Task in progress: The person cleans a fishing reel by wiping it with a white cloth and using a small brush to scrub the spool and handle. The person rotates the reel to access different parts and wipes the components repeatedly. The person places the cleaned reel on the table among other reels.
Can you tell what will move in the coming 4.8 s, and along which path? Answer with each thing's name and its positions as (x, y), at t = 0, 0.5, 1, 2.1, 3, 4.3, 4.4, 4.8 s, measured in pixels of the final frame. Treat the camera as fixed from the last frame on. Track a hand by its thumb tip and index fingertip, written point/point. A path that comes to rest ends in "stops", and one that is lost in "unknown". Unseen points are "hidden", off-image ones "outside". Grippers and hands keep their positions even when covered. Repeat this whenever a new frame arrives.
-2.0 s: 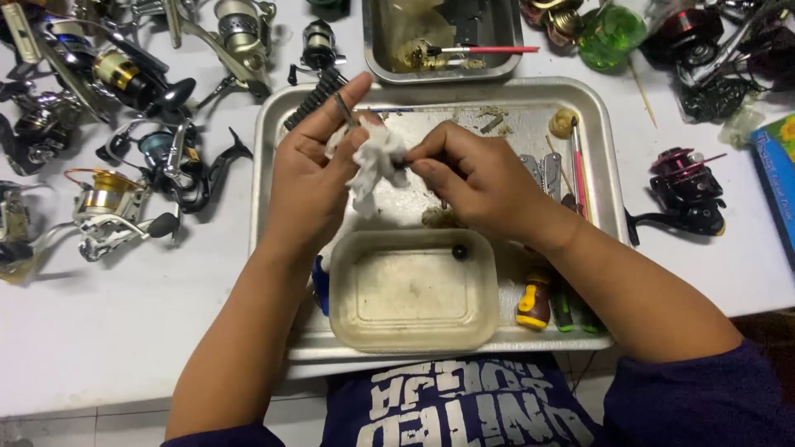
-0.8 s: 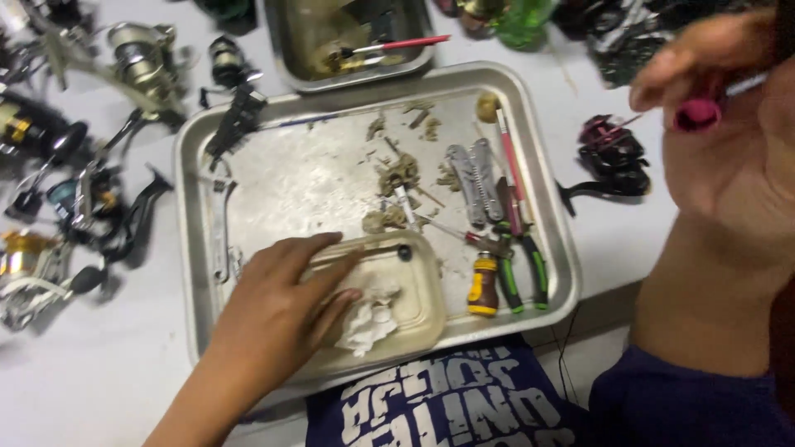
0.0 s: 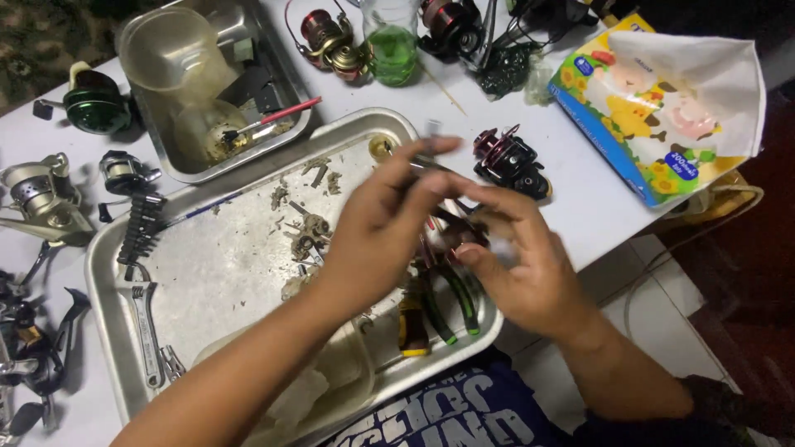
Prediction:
black and magenta spinning reel: (511, 166) (501, 169) (529, 131) (221, 235) (214, 238) (154, 294) (171, 276) (156, 275)
reel crank handle with magenta knob: (447, 205) (211, 275) (155, 324) (169, 336) (175, 328) hidden hidden hidden
left hand: (443, 178)/(458, 148) (191, 248)/(181, 223) (141, 306)/(143, 269) (200, 340)/(198, 308) (202, 330)/(198, 307) (134, 352)/(171, 250) (135, 346)/(173, 241) (82, 345)/(166, 250)
right hand: (464, 255)/(471, 191) (518, 218)/(469, 149) (530, 183)/(528, 103) (220, 337)/(173, 208) (206, 337)/(170, 209) (174, 360)/(7, 297) (180, 375)/outside (200, 303)/(186, 275)

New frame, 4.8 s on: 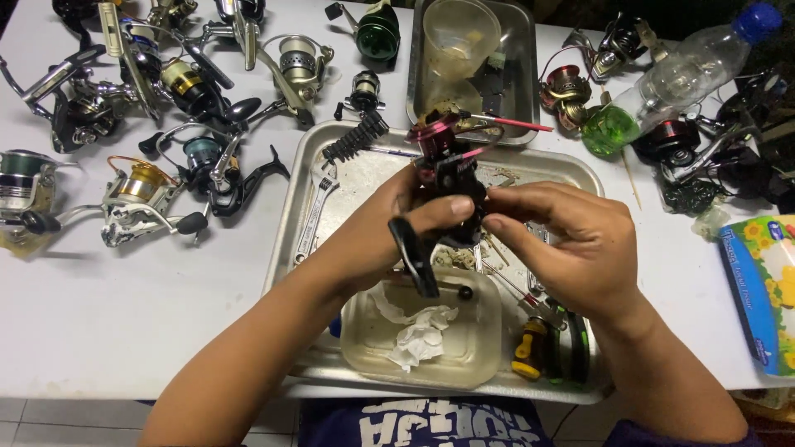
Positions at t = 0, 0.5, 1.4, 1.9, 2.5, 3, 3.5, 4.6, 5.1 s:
black and magenta spinning reel: (447, 184) (451, 171) (393, 185) (391, 192) (414, 212) (412, 210) (413, 208) (421, 211) (422, 212)
reel crank handle with magenta knob: hidden hidden (389, 262) (389, 280) (396, 288) (393, 288) (394, 290) hidden hidden
small black screw cap: (466, 294) (466, 294) (466, 294) (483, 281) (466, 233) (452, 233) stops
left hand: (468, 203)/(472, 172) (483, 187)/(473, 183) (403, 205)/(427, 173) (393, 201)/(433, 186) (413, 227)/(450, 206) (418, 221)/(444, 200) (421, 220)/(446, 200) (434, 231)/(441, 200) (435, 236)/(438, 200)
right hand: (484, 224)/(491, 198) (480, 225)/(483, 205) (483, 306)/(469, 286) (479, 292)/(474, 282) (474, 243)/(459, 214) (459, 247)/(450, 217) (459, 250)/(447, 218) (450, 238)/(461, 230) (456, 241)/(469, 241)

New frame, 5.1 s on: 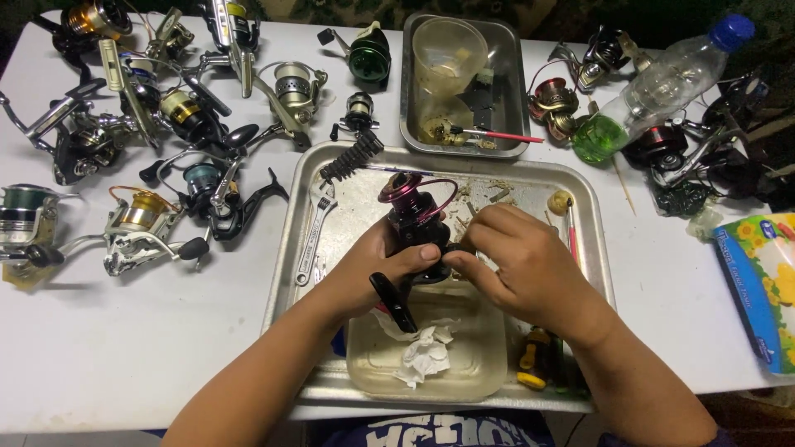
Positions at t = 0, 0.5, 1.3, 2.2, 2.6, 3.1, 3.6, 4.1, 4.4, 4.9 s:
right hand: (452, 256)/(465, 255) (453, 264)/(458, 245) (453, 251)/(468, 259) (453, 261)/(458, 258) (451, 258)/(461, 258) (454, 273)/(460, 250) (448, 258)/(472, 268) (458, 271)/(462, 243) (452, 272)/(459, 252) (450, 264)/(464, 262)

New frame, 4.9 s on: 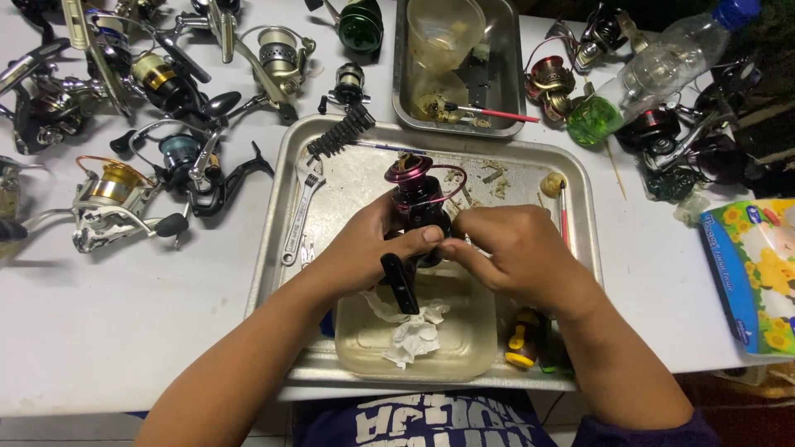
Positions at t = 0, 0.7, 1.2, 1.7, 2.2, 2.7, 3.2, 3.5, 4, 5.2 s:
black and magenta spinning reel: (421, 209) (418, 212) (413, 211) (413, 215) (411, 214) (426, 177) (445, 157) (448, 152) (446, 155) (447, 161)
small black screw cap: hidden hidden (447, 239) (448, 243) (447, 237) (464, 208) (471, 193) (477, 186) stops
left hand: (437, 235)/(432, 207) (436, 240)/(431, 212) (431, 232)/(425, 211) (428, 241)/(426, 210) (426, 236)/(424, 208) (443, 204)/(437, 175) (465, 181)/(454, 160) (471, 180)/(457, 147) (468, 176)/(456, 150) (470, 184)/(448, 158)
right hand: (445, 244)/(458, 243) (447, 237)/(465, 249) (449, 254)/(453, 239) (445, 260)/(465, 245) (446, 250)/(456, 250) (466, 219)/(475, 224) (470, 203)/(472, 183) (480, 197)/(478, 179) (477, 194)/(478, 176) (478, 194)/(481, 193)

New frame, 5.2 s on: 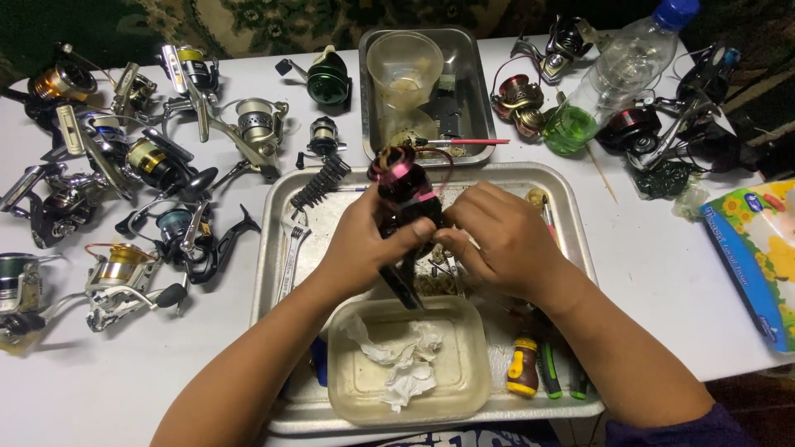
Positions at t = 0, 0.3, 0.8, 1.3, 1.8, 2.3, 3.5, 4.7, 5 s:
black and magenta spinning reel: (409, 202) (408, 203) (408, 202) (406, 198) (409, 201) (408, 203) (409, 201) (492, 137) (474, 184)
reel crank handle with magenta knob: hidden hidden hidden hidden hidden hidden hidden (441, 199) (450, 222)
left hand: (430, 224)/(413, 197) (433, 228)/(413, 200) (435, 230)/(412, 201) (430, 218)/(417, 201) (433, 228)/(413, 201) (430, 216)/(425, 198) (426, 219)/(423, 194) (422, 266)/(425, 232) (426, 240)/(438, 231)
right hand: (439, 232)/(448, 228) (443, 231)/(440, 222) (441, 229)/(436, 220) (439, 232)/(440, 220) (440, 235)/(442, 224) (439, 239)/(438, 226) (436, 233)/(439, 218) (577, 116)/(559, 177) (539, 160)/(536, 221)

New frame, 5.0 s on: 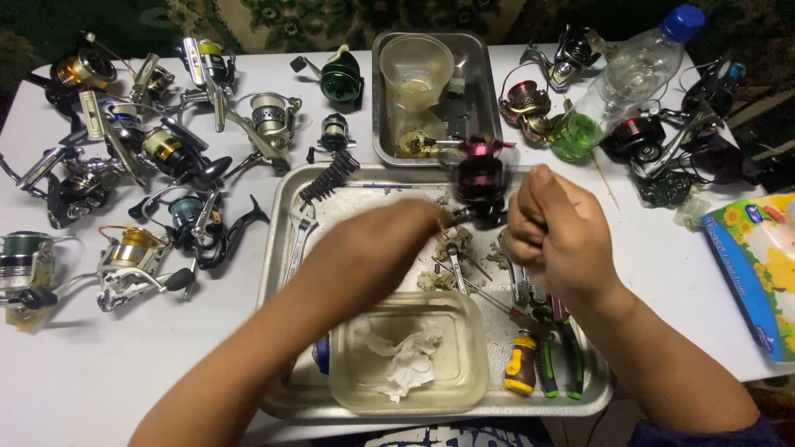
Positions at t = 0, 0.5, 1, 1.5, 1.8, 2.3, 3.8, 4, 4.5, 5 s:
black and magenta spinning reel: (481, 180) (586, 115) (538, 116) (499, 132) (491, 142) (497, 148) (509, 107) (503, 118) (482, 139) (476, 160)
reel crank handle with magenta knob: (456, 216) (500, 131) (490, 147) (449, 200) (452, 204) (447, 195) (459, 154) (467, 171) (441, 197) (427, 189)
left hand: (432, 232)/(443, 224) (379, 248)/(388, 182) (351, 262)/(363, 227) (440, 261)/(439, 213) (436, 261)/(443, 250) (385, 234)/(409, 230) (327, 156)/(323, 139) (335, 162)/(332, 146) (437, 250)/(441, 196) (396, 182)/(396, 173)
right hand: (544, 160)/(539, 218) (702, 139)/(665, 203) (664, 121)/(642, 183) (571, 136)/(568, 194) (562, 142)/(555, 198) (576, 134)/(566, 194) (573, 90)/(569, 147) (565, 95)/(563, 152) (541, 117)/(536, 168) (544, 146)/(543, 200)

